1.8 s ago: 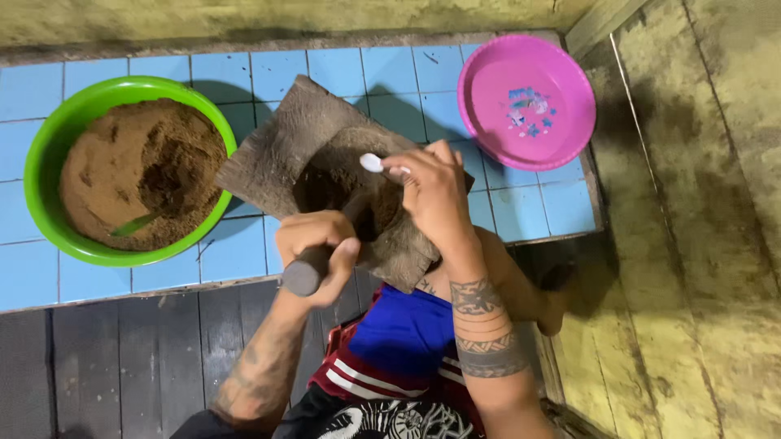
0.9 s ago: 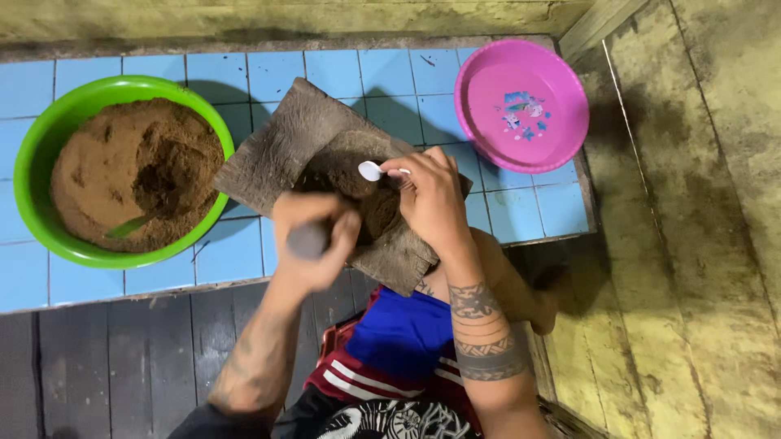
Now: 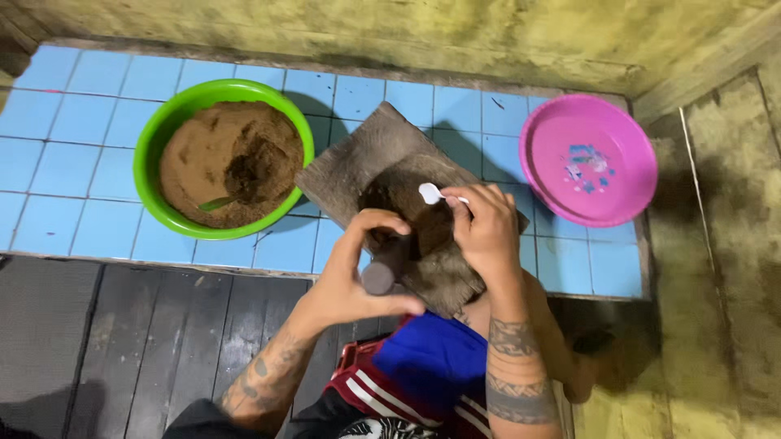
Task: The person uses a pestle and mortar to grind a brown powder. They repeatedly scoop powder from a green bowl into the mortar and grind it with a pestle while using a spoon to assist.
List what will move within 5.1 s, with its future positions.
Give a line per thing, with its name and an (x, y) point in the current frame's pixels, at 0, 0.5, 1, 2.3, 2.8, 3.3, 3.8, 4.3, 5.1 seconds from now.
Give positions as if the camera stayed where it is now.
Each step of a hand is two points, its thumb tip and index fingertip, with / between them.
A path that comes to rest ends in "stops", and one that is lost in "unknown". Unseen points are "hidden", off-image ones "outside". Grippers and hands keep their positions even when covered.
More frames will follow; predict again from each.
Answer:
metal spoon: (227, 200) (219, 192) (213, 185) (212, 194) (227, 184) (229, 178) (211, 176) (206, 146) (380, 196)
left hand: (421, 311)/(400, 227) (217, 199)/(175, 207) (215, 180)/(220, 183) (214, 188)/(219, 185) (233, 177)/(239, 174) (213, 172)/(218, 172) (191, 173)/(195, 170) (188, 138)/(195, 136) (387, 197)/(391, 198)

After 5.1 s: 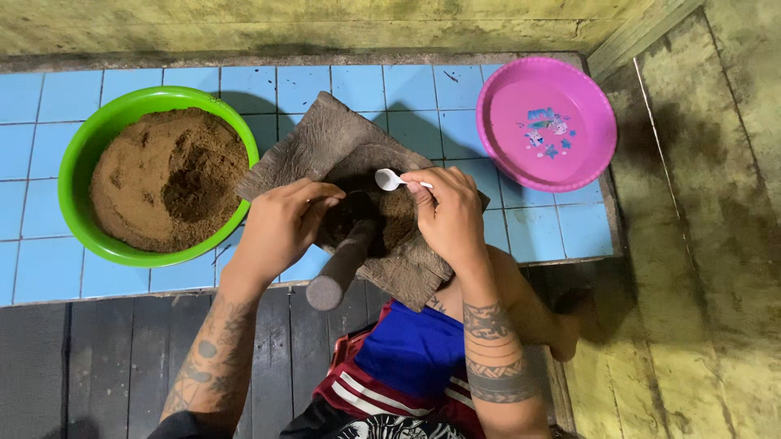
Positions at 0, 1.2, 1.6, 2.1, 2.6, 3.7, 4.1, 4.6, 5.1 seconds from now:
wooden pestle: (345, 260) (345, 260) (345, 260) (345, 260) (345, 260) (345, 276) (365, 266) (378, 269) (346, 283)
metal spoon: (327, 199) (143, 197) (173, 206) (190, 225) (205, 220) stops
left hand: (336, 199)/(341, 199) (125, 203)/(125, 196) (172, 201)/(153, 187) (187, 227)/(185, 230) (247, 250)/(205, 233) (369, 279)/(348, 306) (392, 264)/(375, 289) (417, 282)/(389, 304) (377, 287)/(361, 324)
right hand: (410, 181)/(402, 179) (407, 183)/(401, 180) (405, 184)/(398, 182) (404, 185)/(397, 183) (398, 191)/(397, 189) (413, 181)/(406, 177) (424, 189)/(403, 183) (422, 194)/(404, 190) (413, 188)/(403, 194)

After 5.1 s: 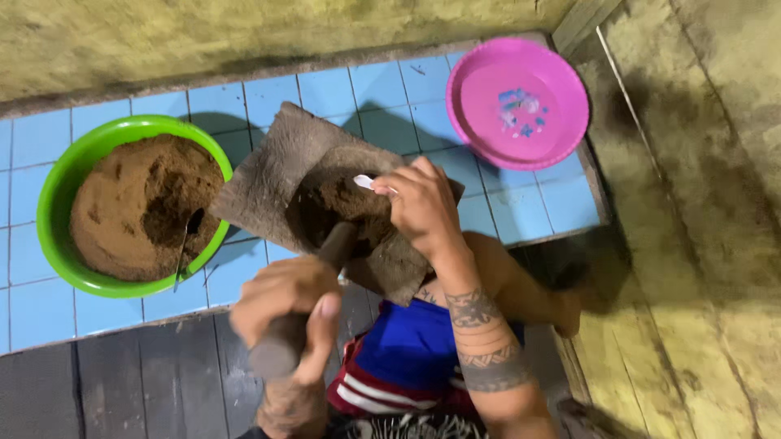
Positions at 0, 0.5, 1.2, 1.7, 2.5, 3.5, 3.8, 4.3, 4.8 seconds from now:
wooden pestle: (314, 288) (302, 301) (340, 264) (333, 265) (330, 268) (326, 254) (314, 269) (324, 250) (320, 250)
small white plastic spoon: (375, 185) (370, 191) (376, 181) (363, 182) (372, 189) (364, 195) (369, 180) (352, 193) (370, 185)
left hand: (340, 288)/(332, 326) (331, 315)/(322, 352) (375, 259)/(355, 288) (370, 269)/(343, 291) (358, 270)/(356, 297) (358, 250)/(341, 281) (333, 263)/(333, 300) (349, 240)/(338, 264) (336, 241)/(333, 270)
right hand: (383, 185)/(375, 193) (379, 194)/(371, 201) (397, 191)/(374, 187) (385, 190)/(355, 185) (376, 187)/(371, 191) (382, 210)/(365, 208) (373, 183)/(366, 185) (370, 205)/(355, 207) (386, 186)/(370, 193)

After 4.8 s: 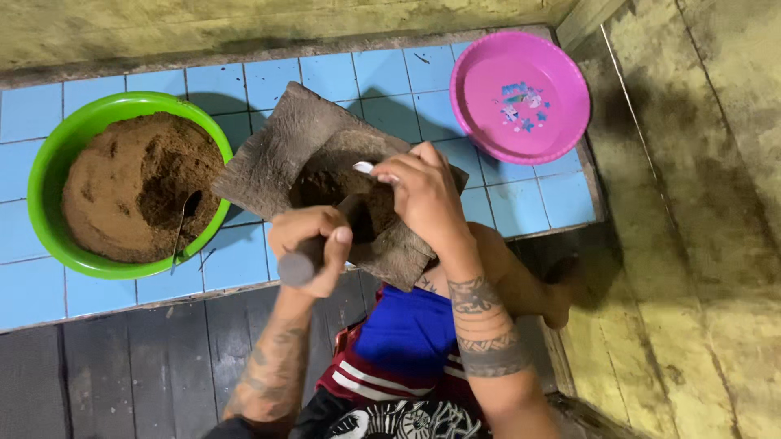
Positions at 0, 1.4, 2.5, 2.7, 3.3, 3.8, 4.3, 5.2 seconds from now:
wooden pestle: (327, 234) (319, 222) (307, 256) (305, 233) (288, 224) (290, 234) (287, 251) (305, 248)
small white plastic spoon: (376, 172) (391, 181) (369, 191) (377, 173) (360, 185) (356, 193) (357, 180) (372, 167)
left hand: (344, 225)/(340, 255) (352, 211)/(335, 238) (341, 247)/(321, 289) (331, 218)/(323, 255) (311, 203)/(305, 230) (298, 220)/(294, 252) (313, 245)/(306, 279) (333, 244)/(316, 285)
right hand: (392, 174)/(376, 180) (386, 166)/(392, 174) (373, 185)/(370, 192) (390, 176)/(374, 175) (387, 196)/(363, 194) (386, 195)/(359, 197) (369, 185)/(361, 185) (395, 175)/(372, 176)

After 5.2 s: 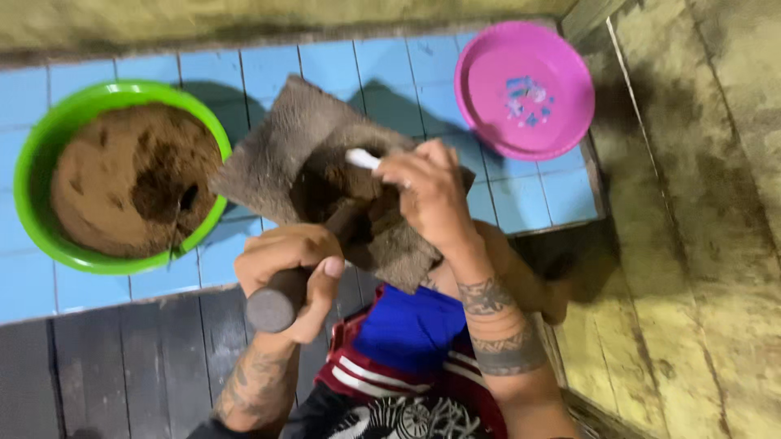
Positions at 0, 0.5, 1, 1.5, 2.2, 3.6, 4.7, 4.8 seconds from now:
wooden pestle: (312, 254) (321, 241) (313, 236) (334, 246) (322, 275) (316, 253) (326, 220) (310, 247)
small white plastic spoon: (377, 165) (386, 164) (384, 162) (394, 164) (390, 174) (378, 171) (379, 175) (377, 183)
left hand: (342, 250)/(323, 291) (357, 230)/(339, 266) (341, 214)/(325, 247) (368, 241)/(345, 272) (367, 275)/(337, 310) (350, 245)/(337, 283) (357, 202)/(338, 237) (341, 225)/(330, 265)
right hand: (400, 173)/(378, 174) (414, 179)/(384, 173) (402, 167)/(380, 167) (410, 168)/(394, 169) (392, 172)/(390, 177) (403, 181)/(377, 176) (400, 183)/(378, 182) (396, 190)/(374, 186)

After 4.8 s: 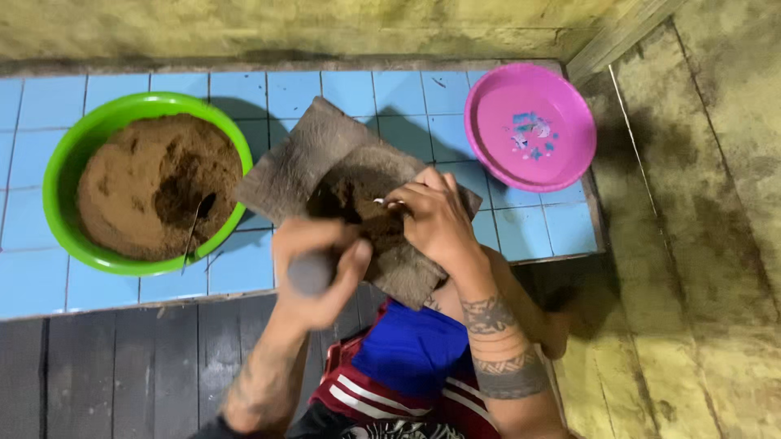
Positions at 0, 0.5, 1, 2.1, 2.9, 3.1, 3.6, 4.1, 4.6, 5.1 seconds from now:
wooden pestle: (331, 254) (325, 265) (334, 265) (325, 252) (332, 264) (328, 238) (333, 260) (335, 260) (318, 267) (331, 265)
small white plastic spoon: (389, 202) (381, 204) (400, 191) (396, 195) (384, 199) (379, 197) (381, 208) (384, 201) (394, 195) (407, 188)
left hand: (361, 235)/(348, 272) (361, 262)/(338, 298) (374, 268)/(345, 300) (347, 235)/(338, 264) (372, 261)/(353, 293) (355, 225)/(343, 253) (364, 260)/(341, 296) (365, 259)/(345, 300) (349, 256)/(324, 299) (371, 267)/(349, 302)
right hand: (407, 210)/(387, 205) (410, 219)/(381, 210) (410, 190)/(400, 192) (406, 191)/(396, 196) (409, 210)/(378, 206) (401, 215)/(375, 207) (395, 216)/(384, 213) (407, 214)/(384, 207) (409, 191)/(397, 206) (418, 182)/(408, 190)

